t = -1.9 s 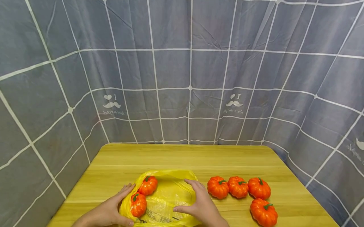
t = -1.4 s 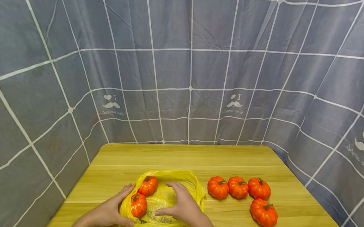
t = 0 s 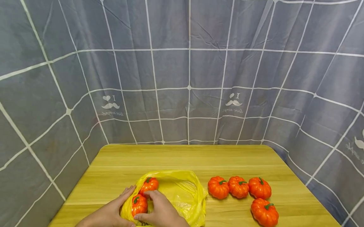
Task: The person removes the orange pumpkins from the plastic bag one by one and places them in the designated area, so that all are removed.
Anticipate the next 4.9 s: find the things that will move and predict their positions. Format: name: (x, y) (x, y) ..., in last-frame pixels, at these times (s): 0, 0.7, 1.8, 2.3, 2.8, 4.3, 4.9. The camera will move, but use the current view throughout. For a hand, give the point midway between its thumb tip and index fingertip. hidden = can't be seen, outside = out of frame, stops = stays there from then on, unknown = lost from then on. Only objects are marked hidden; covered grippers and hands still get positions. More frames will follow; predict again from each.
small orange pumpkin: (139, 206) (140, 206) (199, 200) (221, 207) (242, 213) stops
right hand: (136, 206) (134, 208) (197, 201) unknown

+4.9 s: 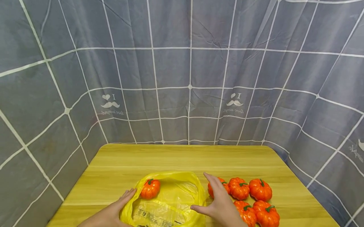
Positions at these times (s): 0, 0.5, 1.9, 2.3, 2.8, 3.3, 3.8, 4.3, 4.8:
small orange pumpkin: (150, 189) (150, 189) (150, 189) (152, 188) (153, 190) (153, 193) (163, 194) (192, 199) (217, 204)
right hand: (195, 190) (177, 189) (150, 192) (149, 190) (150, 192) (152, 195) (163, 196) (192, 201) (218, 208)

